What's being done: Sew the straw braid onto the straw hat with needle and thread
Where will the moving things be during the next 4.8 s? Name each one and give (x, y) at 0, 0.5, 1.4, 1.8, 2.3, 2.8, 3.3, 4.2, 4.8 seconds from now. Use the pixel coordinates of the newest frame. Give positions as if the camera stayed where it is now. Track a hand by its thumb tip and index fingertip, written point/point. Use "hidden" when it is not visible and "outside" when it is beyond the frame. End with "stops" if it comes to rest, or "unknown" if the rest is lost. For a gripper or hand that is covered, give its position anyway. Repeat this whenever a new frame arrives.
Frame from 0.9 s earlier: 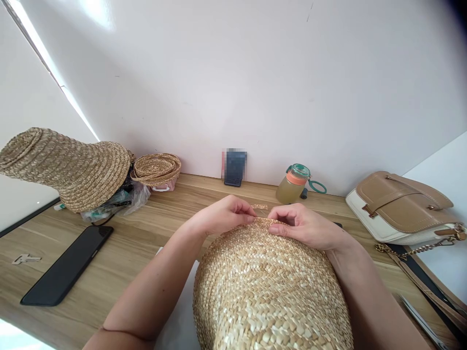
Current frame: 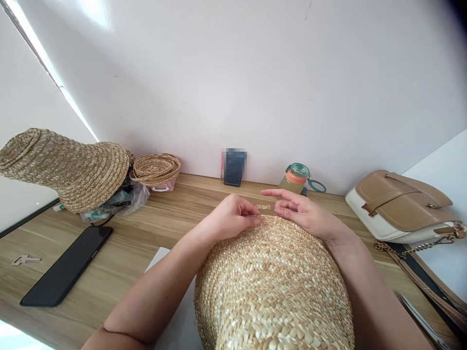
woven straw hat: (274, 288) (277, 289) (279, 292) stops
left hand: (263, 223)/(263, 228) (267, 225)/(267, 226) (269, 228)/(270, 231) stops
right hand: (273, 209)/(262, 200) (275, 222)/(269, 226) (274, 220)/(271, 229) (273, 224)/(271, 234) (275, 223)/(271, 233) (276, 222)/(272, 232) (276, 221)/(273, 232) (274, 222)/(271, 223) (280, 223)/(273, 220)

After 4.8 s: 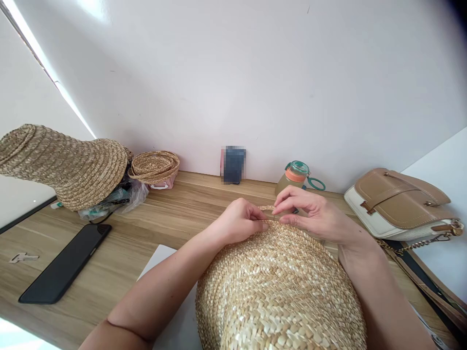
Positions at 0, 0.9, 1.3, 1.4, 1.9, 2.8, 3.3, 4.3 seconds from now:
woven straw hat: (279, 290) (269, 293) (261, 287) (261, 288) (264, 284) (268, 287) (267, 287) (266, 293)
sewing needle with thread: hidden hidden (284, 206) (297, 202) (289, 203) (272, 219) (270, 219) (267, 222)
left hand: (270, 227)/(269, 232) (261, 226)/(260, 233) (262, 224)/(263, 227) (261, 224)/(262, 226) (258, 216)/(259, 218) (261, 217)/(264, 222) (260, 218)/(263, 222) (257, 225)/(262, 229)
right hand: (279, 221)/(272, 218) (268, 233)/(266, 246) (288, 211)/(288, 217) (302, 206)/(303, 214) (301, 210)/(290, 207) (286, 222)/(272, 224) (282, 221)/(270, 225) (283, 226)/(278, 239)

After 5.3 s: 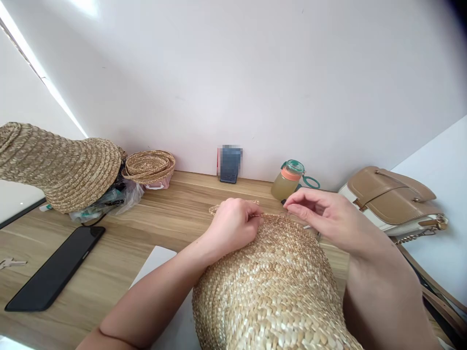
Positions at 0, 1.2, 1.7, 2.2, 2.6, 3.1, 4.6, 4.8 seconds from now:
woven straw hat: (269, 287) (277, 284) (277, 282) (276, 283) (276, 283) (276, 283) (277, 288) (276, 288)
sewing needle with thread: hidden hidden hidden hidden (282, 178) (296, 171) hidden hidden
right hand: (286, 207)/(284, 212) (261, 206)/(267, 216) unknown

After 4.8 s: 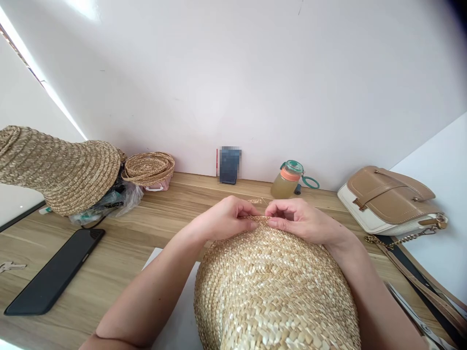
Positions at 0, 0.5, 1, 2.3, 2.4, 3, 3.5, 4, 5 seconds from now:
woven straw hat: (276, 290) (278, 287) (278, 286) (282, 287) (282, 287) (282, 288) (282, 287) (283, 286) (286, 286)
left hand: (260, 226)/(263, 225) (254, 223)/(257, 225) (263, 226)/(259, 229) (269, 225)/(270, 223) stops

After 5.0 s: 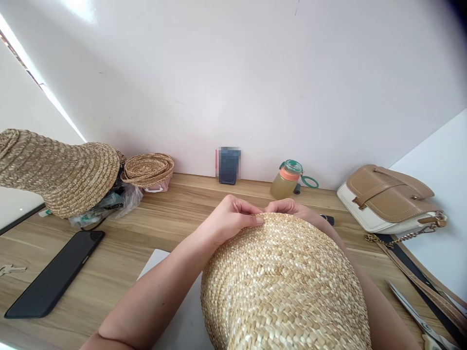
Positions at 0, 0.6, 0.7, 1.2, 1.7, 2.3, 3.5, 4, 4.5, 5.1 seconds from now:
woven straw hat: (285, 286) (291, 284) (292, 284) (292, 285) (293, 286) (284, 291) (276, 289) stops
sewing needle with thread: hidden hidden hidden hidden hidden hidden (260, 214) (277, 197) (279, 195) (284, 190)
left hand: (268, 223)/(271, 221) (272, 220)/(272, 218) (271, 220)/(271, 217) (268, 223)/(270, 222) (267, 224)/(270, 225) (265, 223)/(267, 225) (260, 220)/(261, 225) (262, 219)/(264, 224) (262, 220)/(263, 224) (262, 220)/(266, 220)
right hand: (271, 219)/(268, 221) (270, 216)/(268, 221) (271, 216)/(268, 221) (270, 221)/(266, 216) (272, 215)/(269, 217) (311, 229)/(296, 221) (271, 213)/(267, 220) (276, 200)/(279, 206) (281, 198)/(282, 203) (282, 195)/(285, 197)

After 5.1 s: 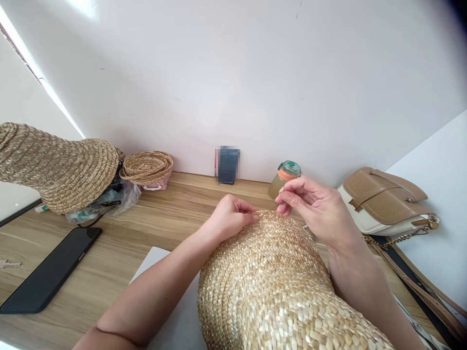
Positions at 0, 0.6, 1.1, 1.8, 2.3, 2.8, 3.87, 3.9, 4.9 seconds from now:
sewing needle with thread: (282, 190) (272, 218) (271, 219) (273, 220) (273, 220) (271, 220) (271, 219) (271, 219) hidden
left hand: (260, 219)/(263, 219) (261, 218)/(263, 219) (262, 218)/(261, 219) (261, 218)/(261, 219) (261, 218)/(262, 219) (258, 219)/(264, 222) (259, 220)/(262, 231) (259, 220)/(263, 230) (263, 219)/(265, 219)
right hand: (280, 194)/(282, 197) (282, 217)/(274, 222) (285, 223)/(277, 229) (286, 221)/(278, 231) (287, 222)/(278, 232) (286, 222)/(276, 232) (283, 223)/(273, 220) (283, 223)/(272, 219) (292, 224)/(285, 225)

